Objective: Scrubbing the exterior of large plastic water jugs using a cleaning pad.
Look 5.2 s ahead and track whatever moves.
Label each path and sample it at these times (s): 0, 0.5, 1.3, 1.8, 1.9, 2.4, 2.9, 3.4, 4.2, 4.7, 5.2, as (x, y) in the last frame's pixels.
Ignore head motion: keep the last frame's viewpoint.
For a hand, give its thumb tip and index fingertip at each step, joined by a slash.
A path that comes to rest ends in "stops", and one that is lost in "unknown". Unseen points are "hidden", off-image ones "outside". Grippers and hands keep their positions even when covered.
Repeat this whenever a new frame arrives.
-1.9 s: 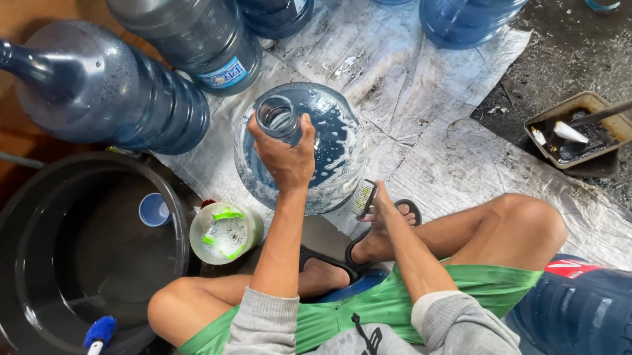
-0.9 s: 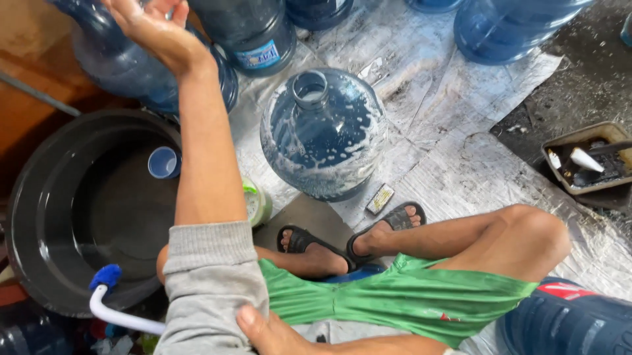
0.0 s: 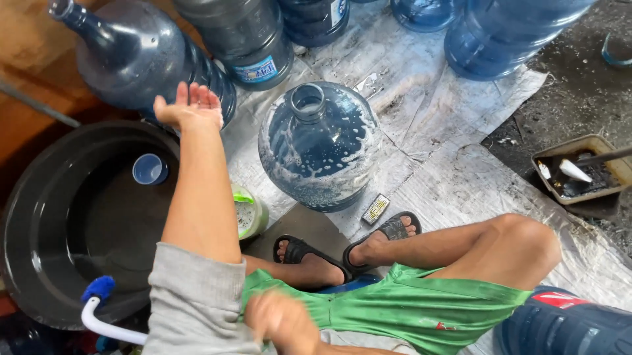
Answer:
soapy blue water jug: (319, 145) (319, 145) (332, 132) (328, 135) (327, 138) (319, 142) (311, 137) (300, 139) (299, 134) (297, 135) (303, 136)
small dark scrub brush: (375, 209) (375, 209) (375, 209) (382, 204) (382, 205) (383, 185) (380, 144) (357, 140) (367, 117) (366, 122) (369, 135)
left hand: (162, 103)/(185, 88) (175, 76)/(201, 66) (329, 109)/(314, 95) (300, 131)/(292, 116) (299, 131)/(290, 116) (290, 128)/(276, 116) stops
right hand: (274, 288)/(270, 295) (214, 307)/(181, 269) (385, 203)/(390, 195) (365, 217)/(387, 200) (364, 215)/(386, 203) (366, 197)/(375, 192) (345, 184)/(364, 158) (321, 193)/(348, 153) (325, 167)/(357, 138) (328, 175)/(356, 135) (349, 163)/(362, 146)

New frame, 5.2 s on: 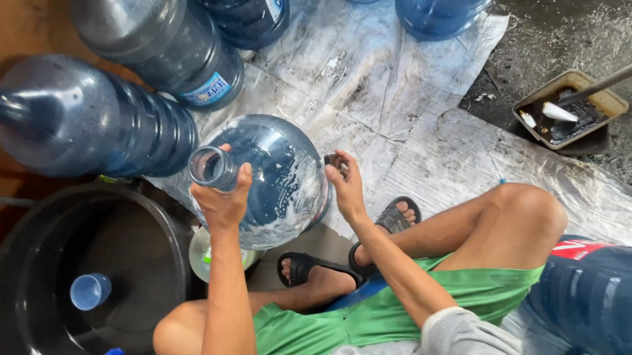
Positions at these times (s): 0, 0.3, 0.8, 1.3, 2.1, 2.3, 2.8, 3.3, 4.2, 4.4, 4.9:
soapy blue water jug: (262, 180) (262, 189) (263, 190) (254, 194) (262, 183) (260, 183) (253, 183) stops
small dark scrub brush: (334, 164) (330, 177) (321, 168) (326, 169) (306, 148) (299, 146) (278, 155) (300, 138) (313, 161) (320, 155) (326, 178)
left hand: (248, 167)/(229, 154) (244, 170)/(226, 158) (248, 170)/(229, 159) (242, 172)/(222, 159) (238, 173)/(228, 151) (242, 168)/(228, 148) (241, 173)/(225, 150) (240, 169)/(224, 151) (235, 173)/(223, 152) (231, 177)/(219, 158) (227, 176)/(212, 161)
right hand: (326, 179)/(336, 155) (325, 180)/(330, 156) (311, 183)/(320, 147) (319, 172)/(326, 149) (299, 154)/(307, 127) (289, 166)/(296, 126) (270, 190)/(266, 144) (276, 179)/(279, 137) (301, 179)/(308, 143) (306, 176)/(316, 142) (315, 190)/(321, 165)

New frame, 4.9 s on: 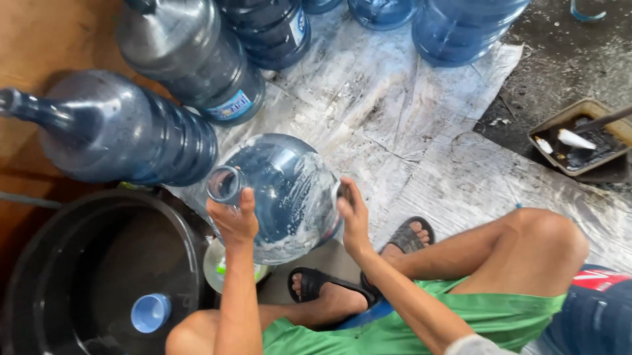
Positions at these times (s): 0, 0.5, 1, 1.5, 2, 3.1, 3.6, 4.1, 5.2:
soapy blue water jug: (275, 198) (275, 195) (266, 196) (271, 192) (279, 194) (290, 183) (291, 188) (291, 188) (307, 179)
small dark scrub brush: (343, 193) (330, 180) (300, 154) (289, 225) (316, 181) (299, 205) (327, 199) (258, 214) (272, 188)
left hand: (249, 188)/(234, 173) (245, 188)/(235, 173) (199, 190)/(235, 179) (268, 189)/(249, 164) (283, 163)/(270, 155) (246, 172)/(256, 145) (297, 194)/(264, 169) (264, 230)/(266, 210) (290, 186)/(251, 172)
right hand: (331, 205)/(337, 181) (307, 209)/(320, 167) (282, 199)/(285, 157) (282, 251)/(279, 210) (299, 213)/(307, 170) (289, 229)/(290, 191) (298, 225)/(328, 168) (357, 205)/(356, 154) (262, 151)/(260, 131)

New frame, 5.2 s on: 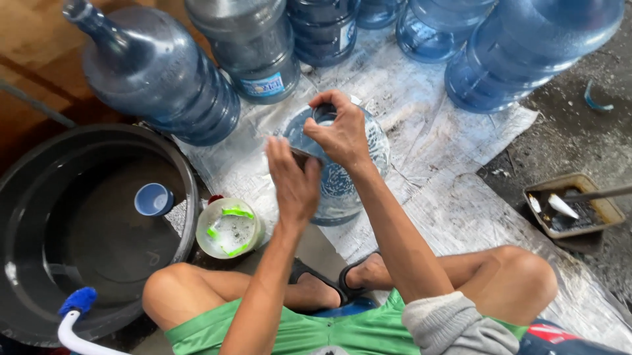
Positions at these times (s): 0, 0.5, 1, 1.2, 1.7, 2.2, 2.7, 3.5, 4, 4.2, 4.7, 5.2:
soapy blue water jug: (333, 162) (332, 159) (330, 172) (333, 174) (330, 184) (327, 175) (325, 156) (332, 151) (332, 151) (328, 150) (336, 150) (335, 151)
small dark scrub brush: (301, 159) (332, 194) (309, 151) (325, 140) (327, 123) (294, 143) (300, 150) (333, 186) (356, 128) (362, 128) (357, 112) (332, 102)
left hand: (319, 162)/(287, 139) (351, 194)/(318, 151) (310, 164)/(305, 121) (322, 144)/(325, 110) (331, 131)/(329, 105) (299, 145)/(287, 119) (308, 149)/(280, 134) (336, 186)/(322, 143) (329, 136)/(302, 110) (346, 126)/(305, 109) (336, 124)/(319, 108) (321, 139)/(309, 115)
right hand: (306, 122)/(310, 104) (308, 121)/(311, 104) (315, 161)/(317, 145) (330, 159)/(332, 146) (330, 172)/(337, 166) (316, 155)/(324, 150) (306, 108)/(313, 102) (323, 216)/(328, 166) (347, 142)/(369, 101) (348, 141)/(369, 103) (342, 118)/(355, 97) (318, 112)/(327, 92)

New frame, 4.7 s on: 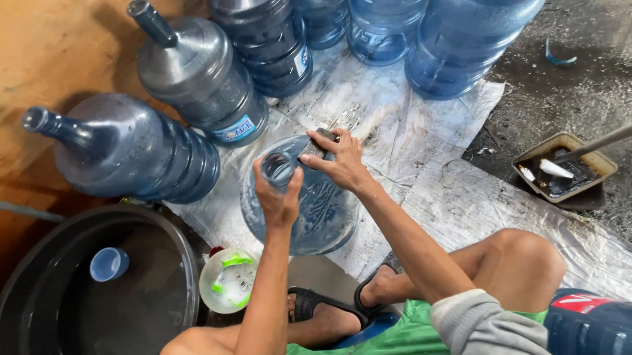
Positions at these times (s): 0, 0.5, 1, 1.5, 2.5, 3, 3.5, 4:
soapy blue water jug: (300, 194) (299, 195) (304, 193) (305, 192) (278, 197) (284, 197) stops
small dark scrub brush: (318, 146) (293, 141) (292, 134) (337, 143) (326, 196) (345, 196) (342, 209) (342, 186)
left hand: (296, 168)/(276, 156) (285, 187)/(269, 165) (289, 185)/(269, 164) (300, 183)/(277, 170) (273, 174)/(262, 168) (275, 176)/(268, 168) (277, 172)/(258, 166) (275, 177)/(259, 169)
right hand: (304, 157)/(313, 131) (281, 155)/(286, 133) (275, 153)/(282, 128) (318, 165)/(328, 135) (307, 213)/(327, 175) (335, 197)/(351, 181) (344, 204)/(349, 198) (345, 183)/(346, 178)

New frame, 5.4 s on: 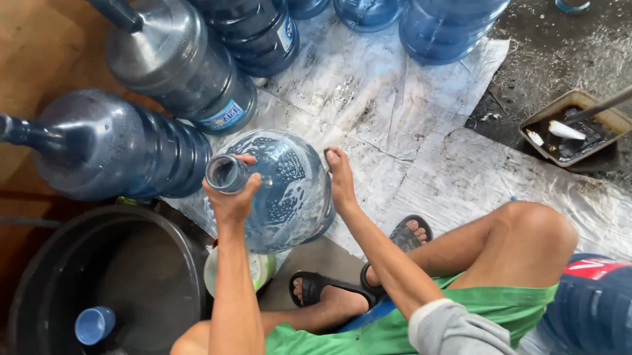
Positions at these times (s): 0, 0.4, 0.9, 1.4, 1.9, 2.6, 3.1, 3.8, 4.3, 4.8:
soapy blue water jug: (271, 189) (269, 198) (270, 197) (274, 195) (273, 195) (271, 193) (263, 188) stops
small dark scrub brush: (329, 158) (311, 177) (316, 145) (307, 147) (326, 156) (330, 201) (325, 166) (297, 156) (305, 160) (304, 173)
left hand: (257, 176)/(244, 168) (257, 174)/(240, 167) (258, 176)/(244, 170) (259, 177)/(249, 169) (257, 174)/(246, 166) (254, 175)/(244, 167) (252, 166)/(240, 157) (249, 167)/(229, 157) (251, 167)/(227, 157) (255, 165)/(223, 161)
right hand: (325, 164)/(330, 149) (298, 177)/(315, 144) (304, 145)/(311, 131) (291, 162)/(301, 133) (325, 150)/(323, 145) (327, 196)/(336, 180) (311, 172)/(327, 149) (283, 190)/(288, 145) (286, 191)/(294, 149) (290, 198)/(299, 159)

